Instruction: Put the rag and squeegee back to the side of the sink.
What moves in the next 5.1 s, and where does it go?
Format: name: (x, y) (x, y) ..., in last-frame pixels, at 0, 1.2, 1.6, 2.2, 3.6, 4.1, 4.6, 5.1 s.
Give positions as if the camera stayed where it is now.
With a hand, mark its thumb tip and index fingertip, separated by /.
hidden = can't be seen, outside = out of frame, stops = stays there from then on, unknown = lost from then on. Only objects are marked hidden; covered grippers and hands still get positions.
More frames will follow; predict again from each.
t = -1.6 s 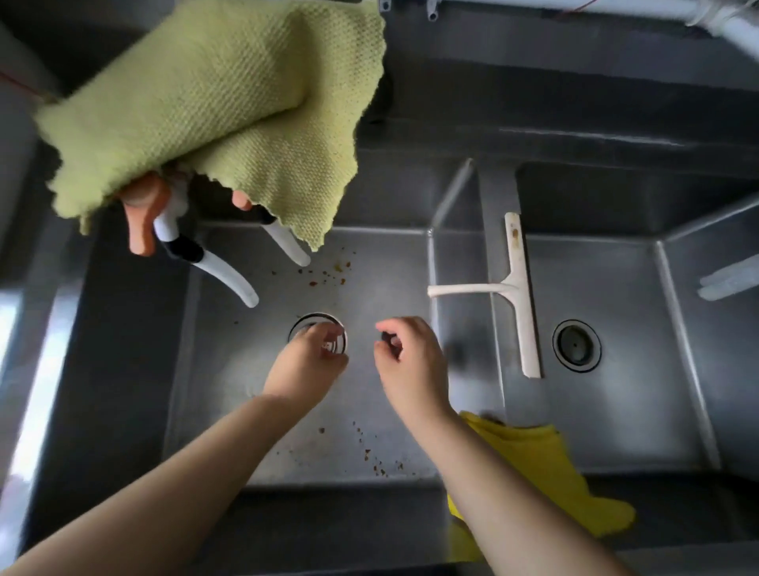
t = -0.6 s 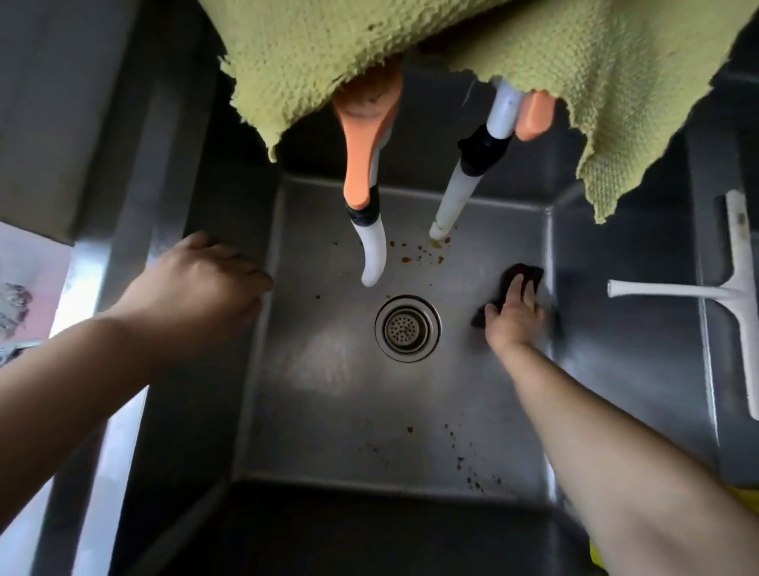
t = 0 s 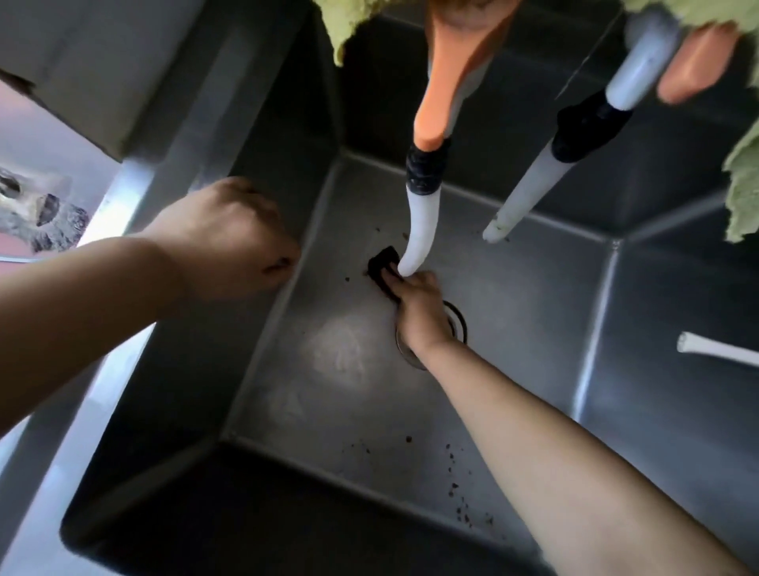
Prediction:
dark brown rag: (385, 270) (422, 232) (451, 193) (328, 210) (323, 366) (294, 309) (291, 434) (363, 393)
left hand: (293, 257)/(279, 262) (281, 261)/(266, 258) (288, 256)/(279, 255) (278, 247)/(269, 257) (276, 249)/(263, 253) (279, 247)/(280, 245) (276, 258)/(273, 251) (280, 255)/(275, 246)
right hand: (392, 295)/(367, 280) (435, 253)/(429, 244) (441, 203)/(454, 183) (328, 233)/(318, 220) (353, 360)/(326, 355) (302, 329)/(283, 315) (299, 457)/(268, 454) (396, 399)/(362, 391)

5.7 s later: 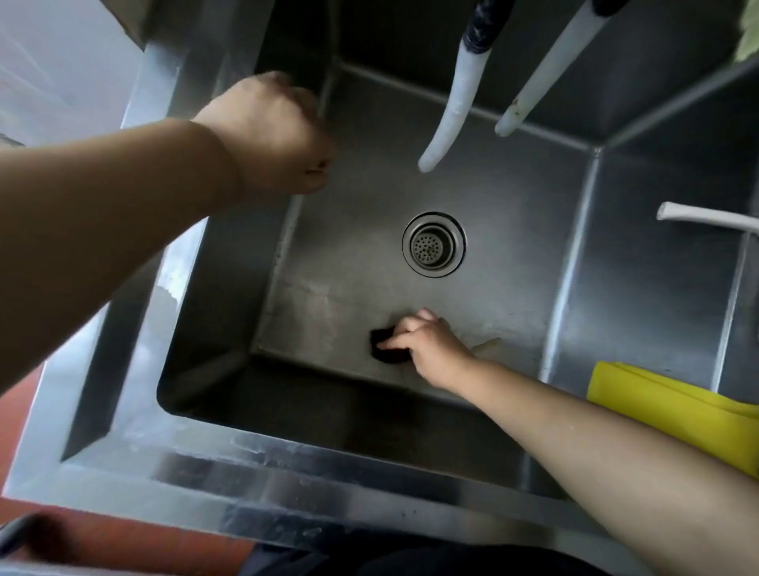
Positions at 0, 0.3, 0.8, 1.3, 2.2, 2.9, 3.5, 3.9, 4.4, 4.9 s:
dark brown rag: (389, 346) (384, 362) (422, 346) (464, 285) (541, 283) (453, 362) (555, 266) (535, 353) (433, 343) (443, 329)
left hand: (315, 163)/(303, 157) (356, 260)/(351, 248) (370, 301)/(374, 288) (386, 308)/(391, 295) (405, 312)/(416, 301) (376, 306)/(386, 292) (394, 322)/(408, 305) (399, 317)/(412, 298) (381, 312)/(393, 296) (350, 290)/(363, 272)
right hand: (405, 345)/(376, 340) (392, 395)/(380, 370) (430, 376)/(418, 359) (476, 296)/(459, 287) (549, 309)/(530, 290) (456, 375)/(451, 355) (554, 303)/(544, 261) (521, 375)/(511, 351) (451, 366)/(437, 333) (460, 347)/(445, 317)

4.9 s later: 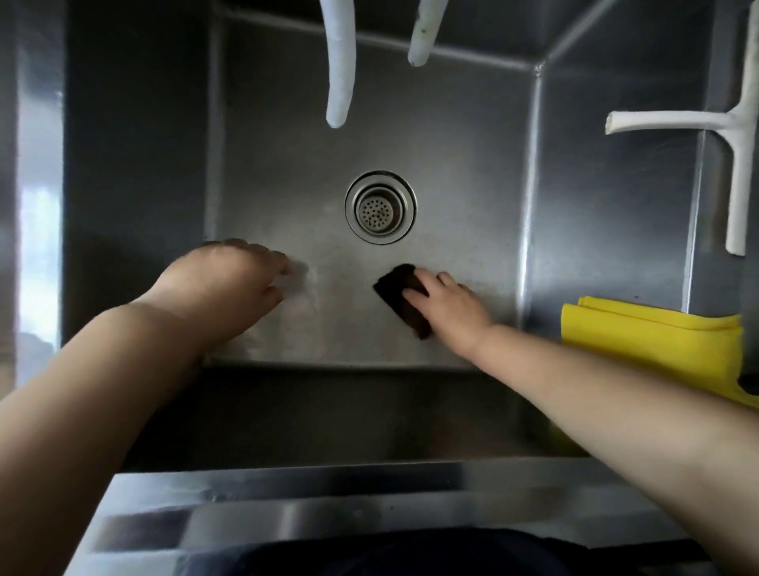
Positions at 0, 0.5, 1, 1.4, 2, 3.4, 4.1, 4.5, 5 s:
dark brown rag: (404, 297) (262, 266) (311, 348) (419, 246) (434, 342) (484, 194) (415, 373) (312, 339) (370, 132)
left hand: (283, 280)/(296, 256) (229, 268)/(222, 259) (238, 267)/(244, 249) (278, 282)/(279, 263) (329, 288)/(334, 267) (329, 279)/(337, 258) (280, 296)/(289, 266) (258, 293)/(255, 273) (254, 241)/(249, 233)
right hand: (425, 312)/(404, 283) (249, 290)/(262, 244) (320, 363)/(305, 336) (445, 264)/(424, 241) (444, 346)/(433, 340) (488, 232)/(501, 193) (411, 367)/(413, 374) (316, 349)/(298, 325) (384, 151)/(368, 123)

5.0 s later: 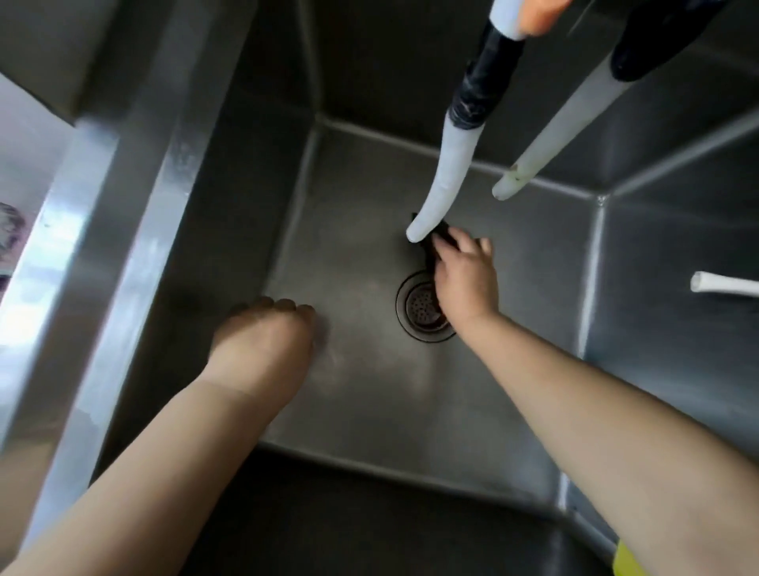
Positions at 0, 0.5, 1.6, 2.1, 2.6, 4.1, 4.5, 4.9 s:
dark brown rag: (435, 239) (399, 148) (413, 213) (528, 287) (369, 243) (503, 434) (497, 442) (601, 551)
left hand: (311, 331)/(306, 322) (292, 320)/(294, 306) (301, 352)/(305, 339) (306, 361)/(312, 350) (275, 389)/(285, 369) (298, 403)/(304, 387) (307, 417)/(318, 387) (604, 567)/(568, 441)
right hand: (446, 257)/(435, 230) (397, 162)/(405, 137) (405, 242)/(403, 218) (527, 330)/(511, 279) (381, 270)/(365, 233) (503, 473)/(486, 429) (484, 440)/(508, 402) (550, 552)/(577, 484)

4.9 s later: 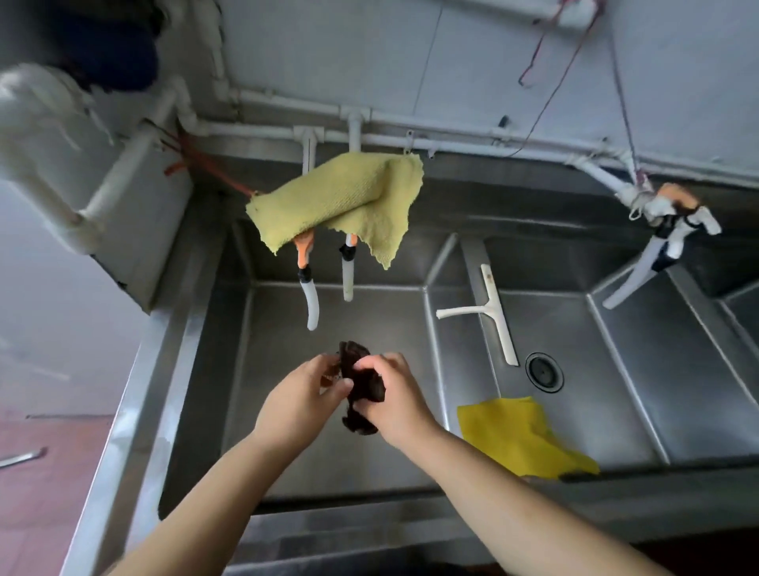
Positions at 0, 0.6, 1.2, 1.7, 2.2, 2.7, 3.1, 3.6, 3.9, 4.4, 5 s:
dark brown rag: (361, 386) (399, 402) (406, 379) (551, 396) outside outside outside outside outside outside outside
left hand: (348, 377)/(342, 356) (363, 383)/(368, 374) (362, 341)/(365, 344) (501, 356)/(505, 362) outside outside outside outside outside outside outside
right hand: (356, 401)/(351, 370) (430, 389)/(412, 369) (438, 357)/(436, 354) (562, 382)/(574, 377) outside outside outside outside outside outside outside

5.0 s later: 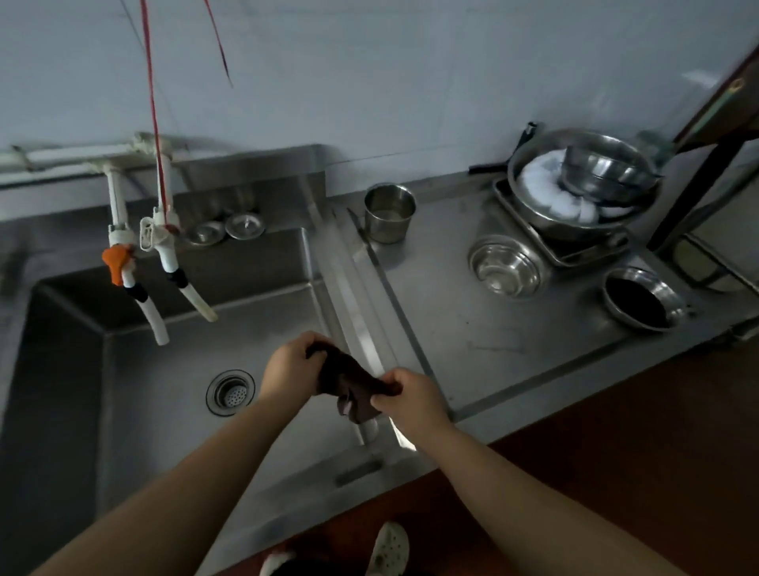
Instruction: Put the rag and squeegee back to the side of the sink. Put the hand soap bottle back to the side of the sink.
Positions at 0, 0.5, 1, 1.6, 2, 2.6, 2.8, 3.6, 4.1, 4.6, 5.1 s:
dark brown rag: (352, 382) (385, 374) (384, 370) (376, 376) (381, 389) (369, 392) stops
white hand soap bottle with pink pump: outside outside outside outside outside outside outside outside outside (88, 427) (312, 275)
left hand: (317, 354)/(332, 349) (382, 331)/(385, 327) (383, 387)/(372, 369) (348, 395)/(341, 385) (361, 415)/(348, 409) (187, 472)/(170, 448) (46, 567)/(32, 540) outside outside outside (219, 276)/(224, 261)
right hand: (374, 400)/(375, 390) (406, 390)/(412, 388) (404, 365)/(411, 365) (407, 362)/(412, 367) (414, 379)/(423, 381) (282, 395)/(285, 399) (189, 439)/(189, 438) outside outside outside/(14, 413) (291, 237)/(308, 236)

